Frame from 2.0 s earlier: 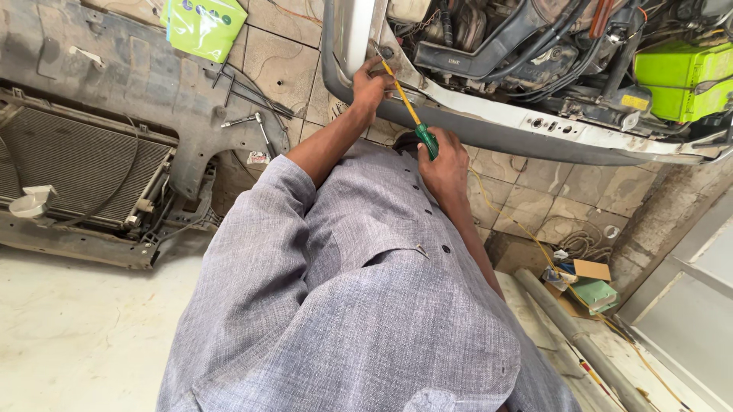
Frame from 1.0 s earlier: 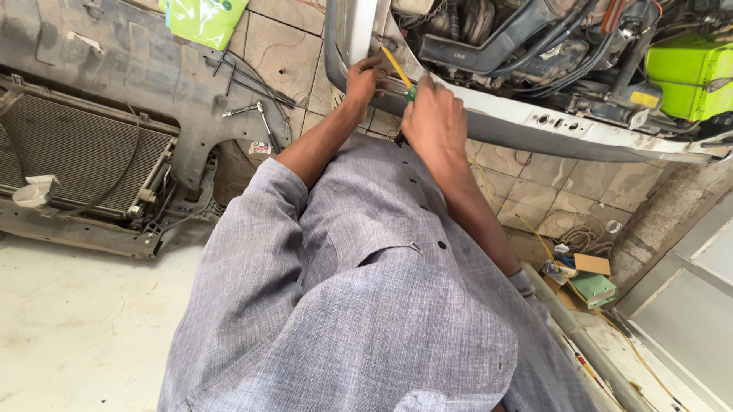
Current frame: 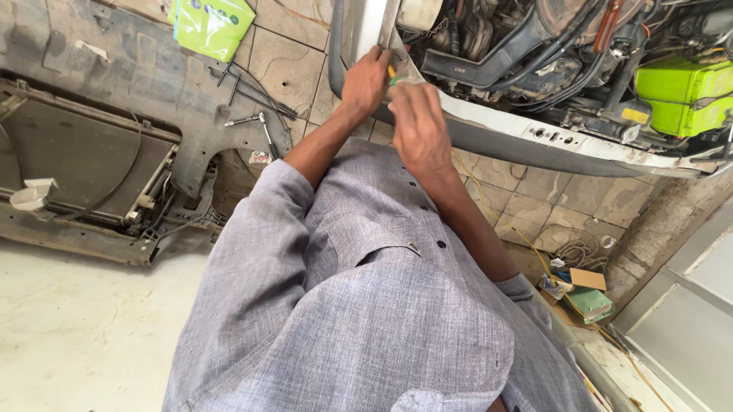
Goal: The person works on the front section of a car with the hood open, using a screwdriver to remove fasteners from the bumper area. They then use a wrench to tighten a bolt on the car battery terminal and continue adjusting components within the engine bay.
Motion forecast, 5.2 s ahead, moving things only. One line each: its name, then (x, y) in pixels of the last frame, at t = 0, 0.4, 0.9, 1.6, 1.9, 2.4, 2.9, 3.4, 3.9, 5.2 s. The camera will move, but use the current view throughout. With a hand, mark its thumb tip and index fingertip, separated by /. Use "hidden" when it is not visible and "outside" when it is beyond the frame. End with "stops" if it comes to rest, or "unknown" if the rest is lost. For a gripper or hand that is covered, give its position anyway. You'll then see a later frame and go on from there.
green-handled screwdriver with yellow shaft: (393, 76) (401, 80) (395, 73) (405, 80) (399, 72) (395, 70) (396, 71) (406, 85) stops
left hand: (391, 70)/(391, 57) (393, 78)/(399, 63) (392, 85)/(404, 69) (397, 85)/(405, 70) (395, 87)/(409, 64) (396, 90)/(408, 71) (395, 83)/(413, 66) (399, 83)/(405, 75) (384, 78)/(402, 68) (401, 80)/(406, 69)
right hand: (393, 105)/(393, 88) (384, 102)/(414, 72) (384, 106)/(401, 79) (394, 89)/(417, 78) (400, 94)/(406, 74) (396, 104)/(391, 80) (403, 109)/(408, 88) (400, 105)/(422, 86) (396, 89)/(423, 73) (406, 100)/(419, 83)

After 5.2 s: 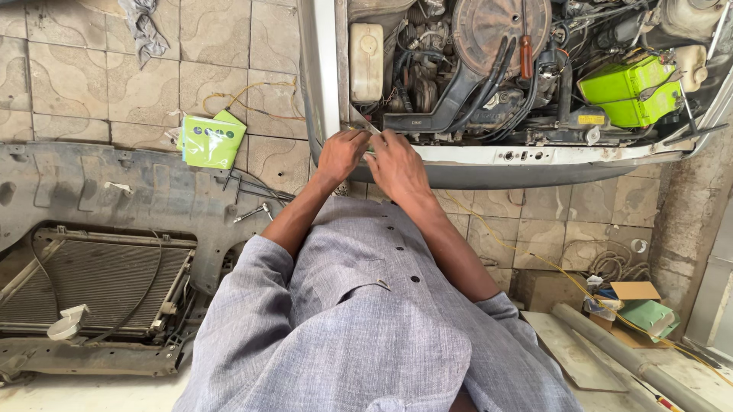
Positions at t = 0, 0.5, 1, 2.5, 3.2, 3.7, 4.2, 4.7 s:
green-handled screwdriver with yellow shaft: (369, 142) (373, 142) (389, 112) (397, 139) (474, 185) (560, 215) (581, 212) (595, 213)
left hand: (367, 144)/(369, 134) (364, 139)/(368, 127) (384, 134)/(395, 109) (394, 154)/(402, 138) (478, 181)/(482, 168) (556, 208)/(560, 197) (559, 204)/(560, 188) (573, 175)/(556, 162)
right hand: (370, 157)/(377, 142) (394, 172)/(399, 156) (397, 162)/(394, 157) (396, 177)/(400, 168) (468, 221)/(469, 214) (558, 249)/(562, 239) (607, 245)/(610, 231) (632, 249)/(632, 232)

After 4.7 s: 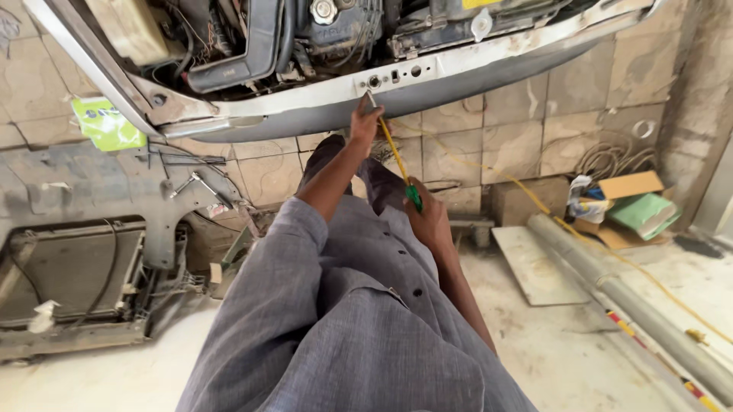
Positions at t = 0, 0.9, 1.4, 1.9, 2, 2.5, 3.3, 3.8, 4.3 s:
green-handled screwdriver with yellow shaft: (395, 153) (441, 146) (447, 111) (479, 65) (491, 51) (548, 17) (602, 21) outside outside
left hand: (382, 106)/(369, 91) (423, 97)/(404, 76) (427, 66)/(408, 46) (453, 26)/(436, 8) (461, 17)/(441, 3) outside (521, 29)/(493, 25) (575, 24)/(568, 14) (550, 67)/(544, 62)
right hand: (409, 198)/(413, 175) (461, 200)/(467, 177) (468, 165)/(477, 142) (507, 117)/(515, 89) (528, 101)/(535, 72) (612, 47)/(605, 17) (689, 21)/outside outside outside

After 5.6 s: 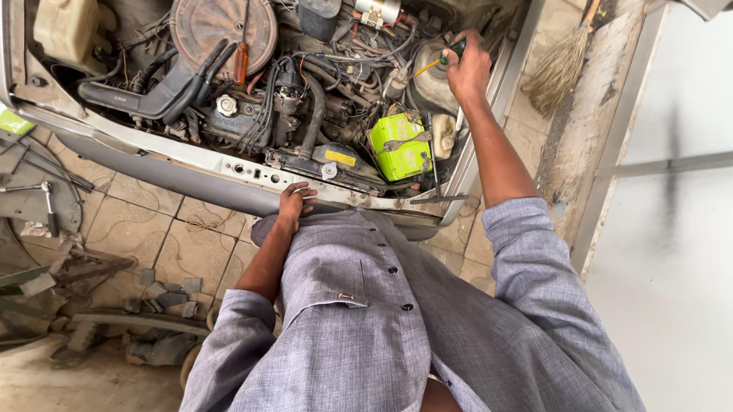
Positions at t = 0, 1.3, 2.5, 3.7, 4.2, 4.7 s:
green-handled screwdriver with yellow shaft: (435, 63) (430, 58) (433, 64) (440, 72) (437, 73) (474, 90)
right hand: (447, 52)/(461, 40) (441, 35)/(456, 21) (453, 52)/(450, 43) (460, 71)/(465, 57) (449, 58)/(449, 53) (485, 99)/(504, 102)

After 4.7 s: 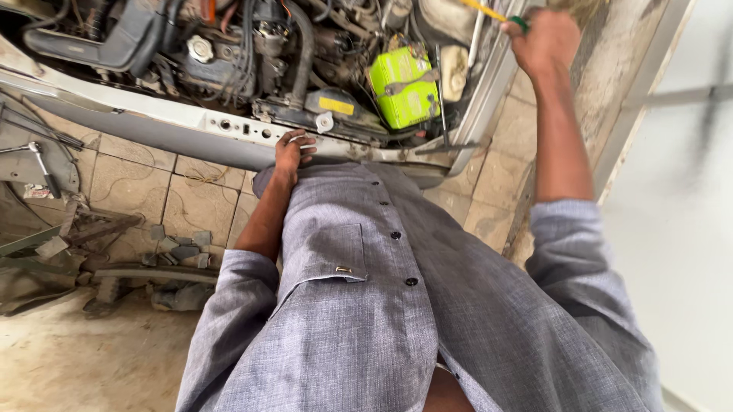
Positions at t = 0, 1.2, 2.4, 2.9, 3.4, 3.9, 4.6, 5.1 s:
green-handled screwdriver with yellow shaft: (493, 14) (521, 39) (509, 22) (492, 46) stops
metal T-handle socket wrench: (442, 117) (442, 117) (442, 117) (442, 117) (445, 122) (486, 107) (441, 89) (441, 89)
left hand: (302, 140)/(304, 132) (312, 143)/(312, 137) (307, 155)/(304, 149) (306, 159)/(304, 153) (313, 159)/(311, 153) (309, 166)/(308, 160) stops
right hand: (505, 24)/(527, 27) (500, 75)/(515, 73) (479, 80)/(483, 66) (462, 110)/(469, 106) (436, 154)/(456, 135) (503, 113)/(504, 114) (456, 92)/(468, 92) (456, 92)/(467, 92)

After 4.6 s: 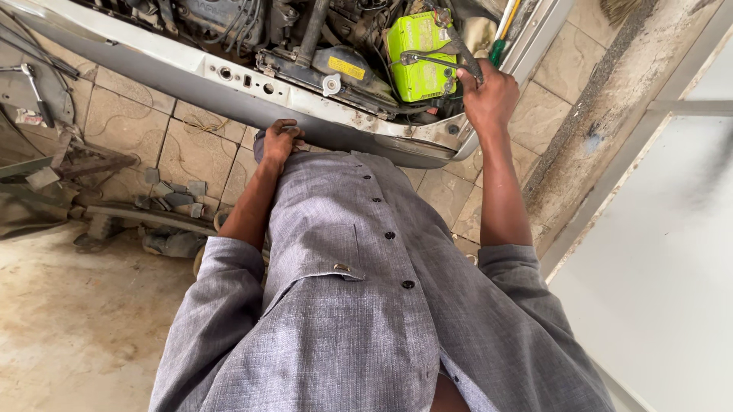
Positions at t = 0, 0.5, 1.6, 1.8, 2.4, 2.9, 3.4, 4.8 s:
metal T-handle socket wrench: (447, 63) (447, 63) (426, 35) (416, 28) (425, 31) (433, 26) (430, 32) (422, 22)
left hand: (296, 129)/(296, 122) (295, 129)/(295, 121) (346, 77)/(355, 45) (405, 48)/(419, 1) (407, 49)/(411, 12) (426, 43)/(425, 33) (427, 33)/(423, 18) (424, 40)/(423, 35)
right hand: (459, 70)/(472, 73) (459, 70)/(471, 73) (433, 29)/(446, 22) (416, 43)/(423, 26) (435, 30)/(440, 10) (441, 26)/outside (447, 28)/outside (432, 43)/(435, 8)

